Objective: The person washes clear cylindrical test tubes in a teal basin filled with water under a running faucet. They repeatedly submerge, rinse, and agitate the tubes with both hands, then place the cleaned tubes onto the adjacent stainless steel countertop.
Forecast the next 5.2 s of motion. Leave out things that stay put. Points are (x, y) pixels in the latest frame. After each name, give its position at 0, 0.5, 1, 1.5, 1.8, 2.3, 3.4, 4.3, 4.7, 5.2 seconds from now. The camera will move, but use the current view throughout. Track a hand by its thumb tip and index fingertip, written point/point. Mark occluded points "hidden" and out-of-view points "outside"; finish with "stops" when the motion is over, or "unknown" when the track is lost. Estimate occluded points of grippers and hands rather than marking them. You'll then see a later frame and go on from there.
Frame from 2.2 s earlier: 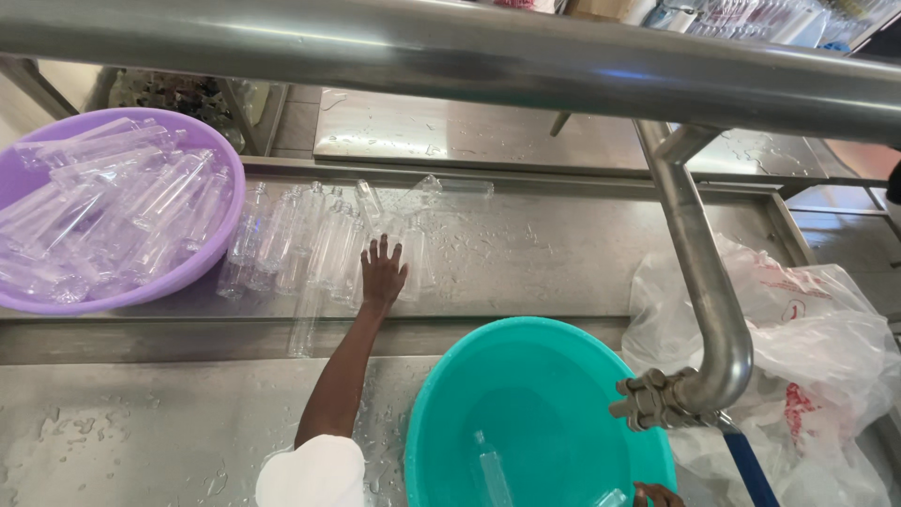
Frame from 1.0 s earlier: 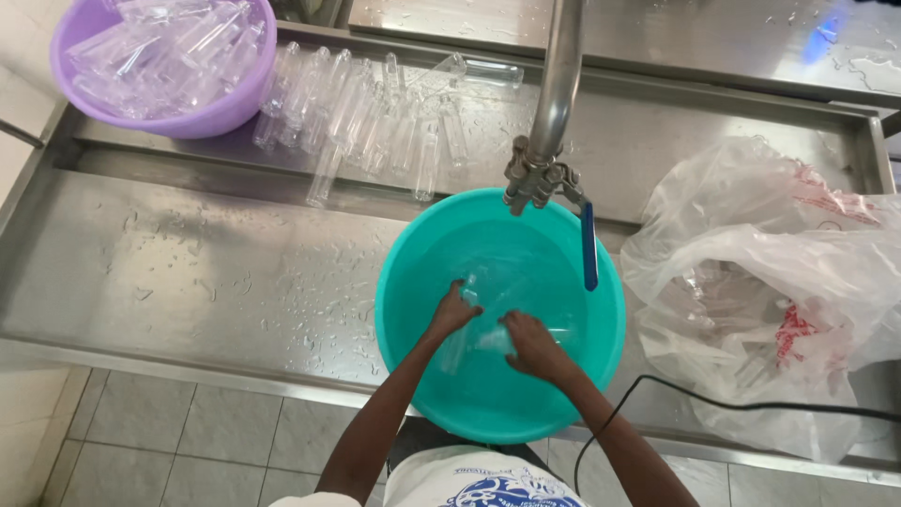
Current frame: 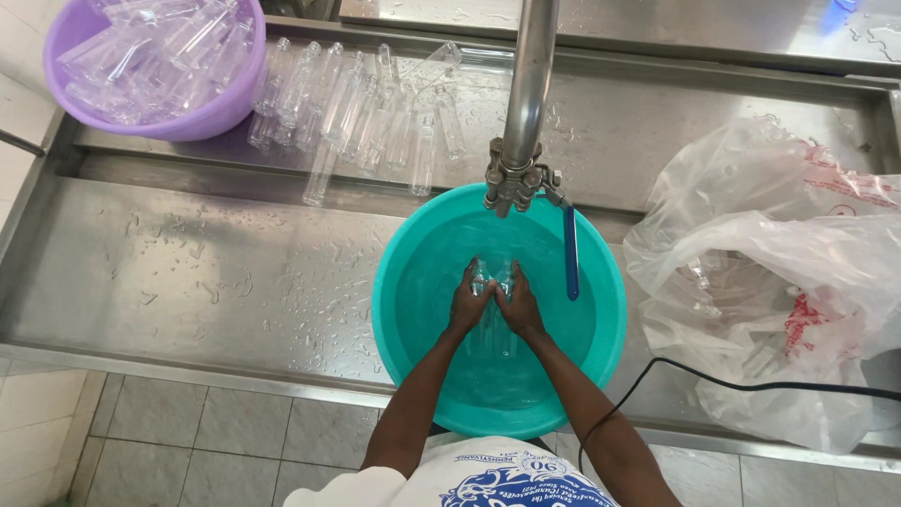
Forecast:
clear plastic cylindrical bottle: (480, 307) (479, 308) (480, 306) (481, 307) (479, 306) (480, 303) (478, 283) (466, 282) (458, 299) (473, 322)
clear plastic cylindrical bottle: (504, 307) (497, 299) (497, 295) (496, 292) (495, 292) (497, 288) (496, 271) (525, 296) (566, 332) (570, 345)
left hand: (498, 280)/(476, 256) (499, 282)/(477, 259) (498, 279)/(479, 261) (496, 278)/(479, 264) (498, 279)/(481, 265) (496, 278)/(479, 266) (493, 269)/(475, 252) (472, 248)/(480, 261) (472, 253)/(487, 252) (478, 268)/(495, 272)
right hand: (494, 285)/(514, 260) (493, 285)/(516, 259) (494, 285)/(517, 257) (493, 284)/(516, 258) (493, 283)/(516, 258) (493, 284)/(516, 259) (491, 278)/(516, 250) (528, 257)/(517, 261) (553, 267)/(530, 262) (553, 278)/(527, 279)

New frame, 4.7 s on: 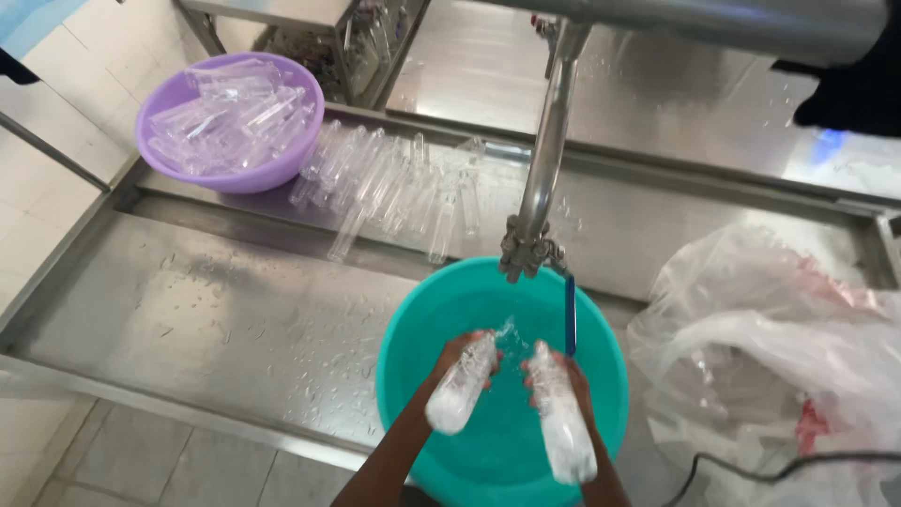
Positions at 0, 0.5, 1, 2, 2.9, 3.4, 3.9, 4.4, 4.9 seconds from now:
clear plastic cylindrical bottle: (462, 383) (475, 408) (466, 404) (483, 401) (462, 417) (459, 384) (493, 408) (509, 406) (478, 400)
clear plastic cylindrical bottle: (560, 414) (564, 428) (549, 413) (541, 399) (542, 420) (537, 387) (548, 412) (536, 399) (580, 401)
left hand: (479, 337)/(493, 337) (483, 352)/(500, 358) (477, 354)/(489, 361) (482, 361)/(500, 379) (479, 372)/(493, 388) (464, 348)/(479, 362) (496, 355)/(503, 372) (519, 347)/(536, 367) (480, 363)/(519, 385)
right hand: (556, 357)/(535, 350) (557, 369)/(530, 368) (547, 357)/(517, 368) (552, 367)/(544, 368) (541, 369)/(528, 374) (540, 350)/(542, 355) (543, 369)/(500, 377) (546, 377)/(500, 383) (566, 388)/(523, 388)

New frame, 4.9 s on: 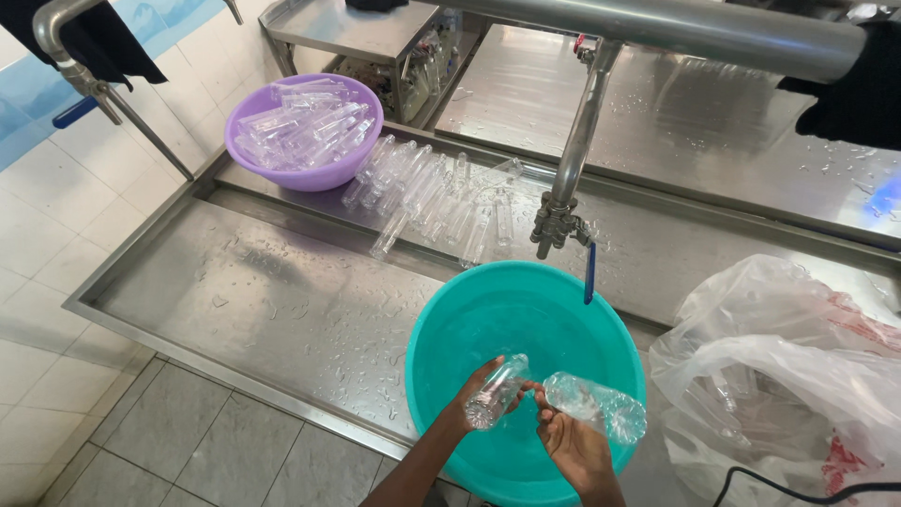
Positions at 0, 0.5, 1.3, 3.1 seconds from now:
clear plastic cylindrical bottle: (496, 392) (486, 388) (430, 348) hidden
clear plastic cylindrical bottle: (593, 406) (582, 409) (466, 384) hidden
left hand: (502, 357)/(535, 384) (488, 352)/(533, 378) (440, 311)/(481, 338) (429, 230)/(453, 219)
right hand: (580, 392)/(539, 386) (581, 382)/(544, 381) (486, 343)/(484, 377) (539, 376)/(529, 348)

